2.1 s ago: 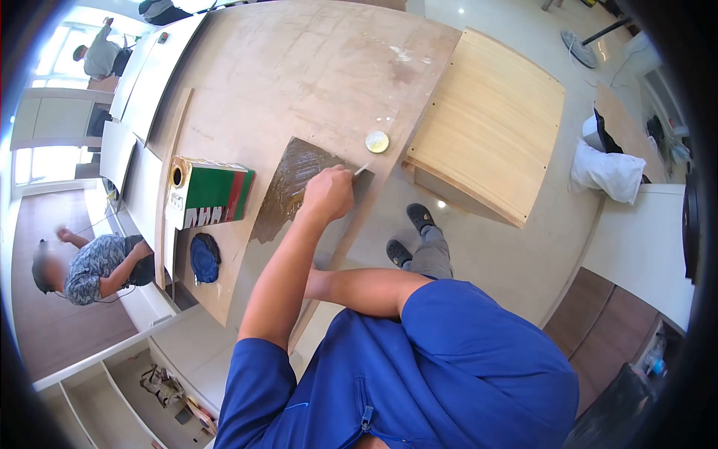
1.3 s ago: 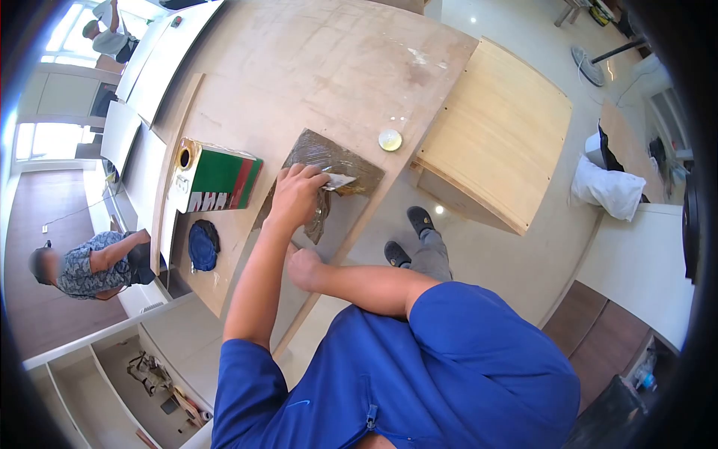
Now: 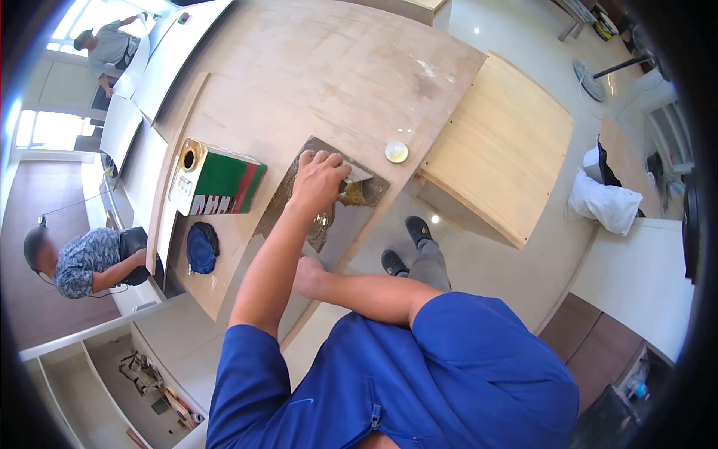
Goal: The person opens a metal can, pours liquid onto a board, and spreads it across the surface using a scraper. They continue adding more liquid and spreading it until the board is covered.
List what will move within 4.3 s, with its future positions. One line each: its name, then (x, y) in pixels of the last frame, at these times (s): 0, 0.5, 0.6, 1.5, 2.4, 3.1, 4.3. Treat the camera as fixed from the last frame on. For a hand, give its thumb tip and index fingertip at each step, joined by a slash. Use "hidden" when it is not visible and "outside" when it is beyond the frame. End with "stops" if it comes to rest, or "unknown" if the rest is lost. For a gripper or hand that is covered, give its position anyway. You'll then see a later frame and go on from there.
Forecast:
flat metal scraper: (355, 174) (348, 170) (344, 184) (349, 207) (289, 213) (296, 183) (325, 231)
left hand: (332, 181)/(346, 172) (327, 176)/(340, 170) (322, 188)/(335, 182) (331, 210)/(340, 209) (272, 223)/(276, 221) (284, 190)/(288, 187) (308, 234)/(319, 229)
right hand: (299, 278)/(297, 272) (304, 279)/(299, 269) (302, 278)/(298, 268) (301, 278)/(301, 271) (298, 272)/(289, 250) (298, 277)/(296, 271) (296, 282)/(295, 273)

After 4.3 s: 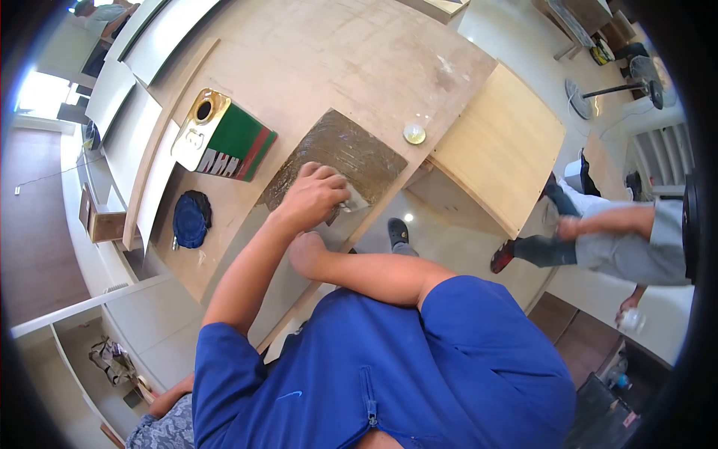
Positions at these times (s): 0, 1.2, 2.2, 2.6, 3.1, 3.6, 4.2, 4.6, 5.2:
flat metal scraper: (352, 199) (289, 184) (368, 215) (319, 209) (342, 227) (260, 211) (255, 213) (252, 231) (250, 239)
left hand: (334, 201)/(345, 197) (279, 201)/(283, 198) (350, 226)/(354, 222) (298, 215)/(309, 207) (329, 224)/(335, 223) (243, 219)/(251, 211) (257, 235)/(254, 225) (252, 250)/(247, 240) (250, 258)/(248, 248)
right hand: (300, 257)/(299, 249) (299, 264)/(299, 253) (278, 271)/(271, 249) (292, 270)/(293, 261) (291, 275)/(294, 261) (291, 276)/(287, 252) (290, 291)/(286, 258) stops

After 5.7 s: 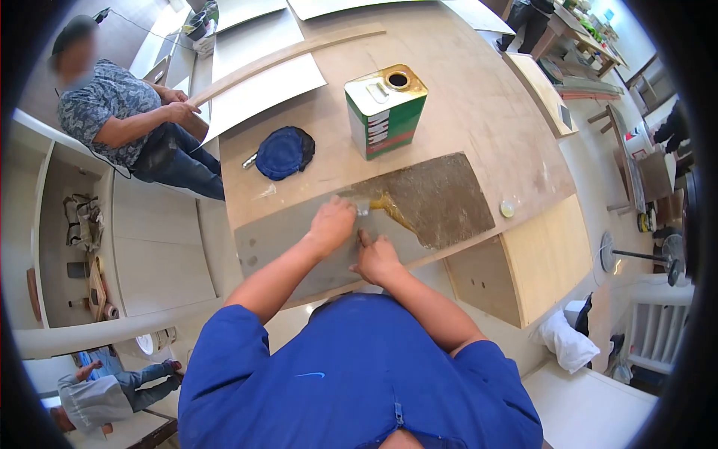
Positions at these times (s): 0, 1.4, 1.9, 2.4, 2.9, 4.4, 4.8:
flat metal scraper: (360, 207) (372, 197) (421, 229) (441, 267) (398, 233) (298, 218) (324, 219)
left hand: (347, 220)/(351, 211) (360, 201)/(363, 196) (403, 230)/(407, 228) (423, 270)/(427, 268) (377, 230)/(390, 231) (283, 230)/(292, 221) (311, 232)/(314, 228)
right hand: (352, 269)/(366, 245) (351, 270)/(365, 245) (336, 263)/(337, 254) (341, 259)/(358, 238) (326, 272)/(340, 259) (317, 293)/(327, 259) (316, 297)/(323, 261)

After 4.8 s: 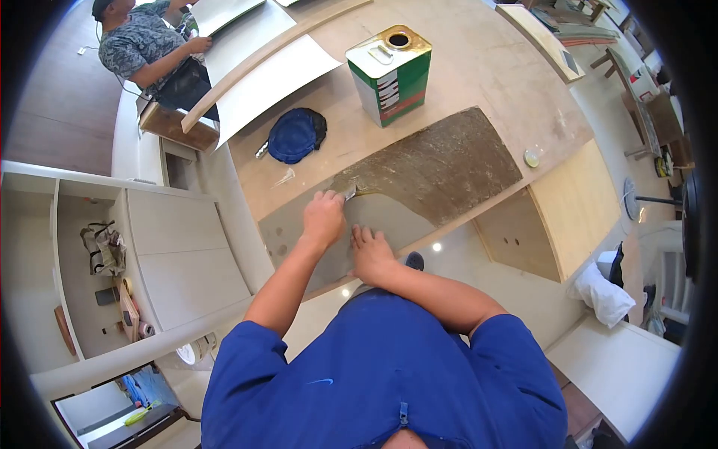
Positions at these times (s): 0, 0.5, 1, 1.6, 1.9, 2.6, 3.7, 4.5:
flat metal scraper: (349, 191) (339, 183) (329, 201) (329, 199) (334, 190) (358, 172) (333, 185) (428, 219)
left hand: (338, 207)/(340, 202) (329, 197)/(332, 189) (320, 212)/(321, 200) (318, 211)/(321, 203) (323, 201)/(325, 196) (348, 184)/(351, 179) (326, 195)/(327, 192) (412, 230)/(416, 226)
right hand: (353, 273)/(354, 236) (356, 273)/(355, 236) (358, 273)/(354, 235) (358, 273)/(354, 235) (356, 273)/(355, 236) (355, 273)/(356, 236) (338, 277)/(351, 248) (330, 260)/(344, 235)

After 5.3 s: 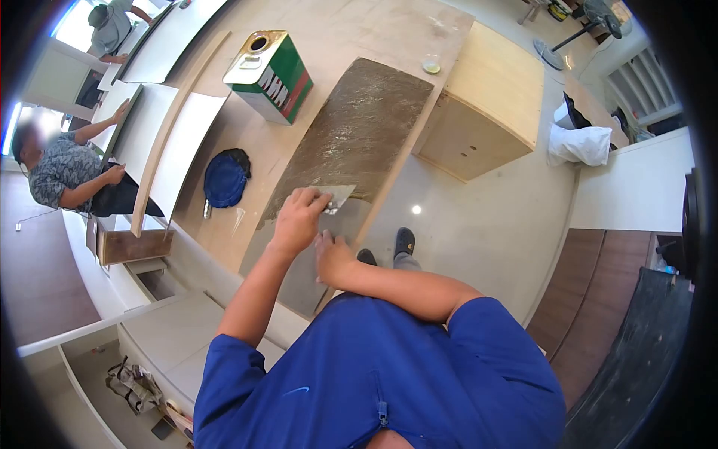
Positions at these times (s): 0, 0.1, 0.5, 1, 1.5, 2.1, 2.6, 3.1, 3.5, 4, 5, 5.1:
flat metal scraper: (335, 198) (328, 213) (295, 228) (397, 163) (335, 206) (277, 211) (256, 235) (256, 241) (284, 224) (330, 209) (288, 259) (291, 255)
left hand: (317, 212)/(328, 198) (313, 225)/(323, 210) (275, 242)/(286, 229) (378, 163)/(391, 160) (323, 208)/(329, 204) (258, 209)/(270, 206) (239, 235)/(252, 230) (254, 253)/(255, 248) (279, 240)/(278, 238) (327, 227)/(327, 223) (272, 269)/(281, 258) (273, 263)/(284, 254)
right hand: (321, 277)/(322, 249) (322, 281)/(326, 256) (329, 293)/(323, 273) (325, 294)/(321, 275) (318, 292)/(316, 273) (311, 293)/(317, 270) (308, 290)/(315, 263) (316, 305)/(317, 280) (319, 302)/(316, 280) (313, 299)/(309, 277) (321, 309)/(322, 293) (319, 310)/(319, 292)

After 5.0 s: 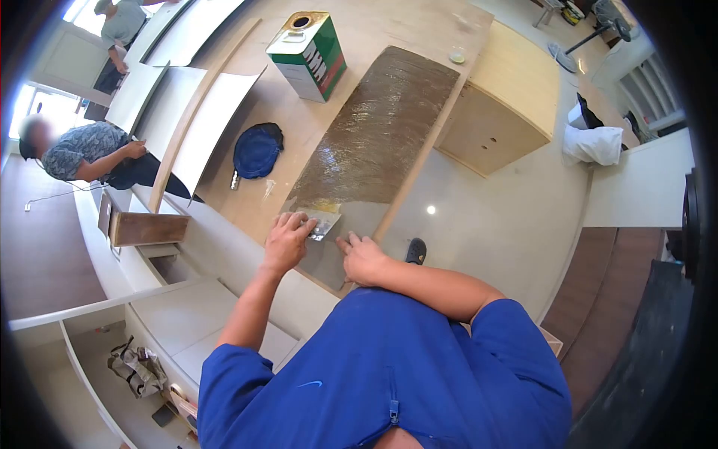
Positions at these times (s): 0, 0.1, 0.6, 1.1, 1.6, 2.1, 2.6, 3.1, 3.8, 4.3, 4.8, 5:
flat metal scraper: (322, 223) (327, 216) (309, 236) (377, 188) (348, 211) (287, 214) (272, 229) (283, 221) (286, 209) (280, 208) (319, 166) (310, 178)
left hand: (305, 233)/(316, 222) (309, 224)/(320, 215) (300, 250)/(309, 237) (349, 199)/(368, 185) (336, 208)/(343, 207) (274, 206)/(284, 206) (255, 223)/(268, 221) (265, 213)/(278, 211) (268, 213)/(283, 208) (263, 212)/(276, 203) (301, 164)/(314, 161) (290, 176)/(304, 175)
right hand: (351, 279)/(353, 263) (350, 280)/(350, 263) (345, 278)/(351, 260) (346, 280)/(350, 263) (342, 279)/(343, 260) (327, 276)/(343, 267) (326, 273)/(341, 259) (312, 282)/(315, 244) (320, 278)/(323, 242) stops

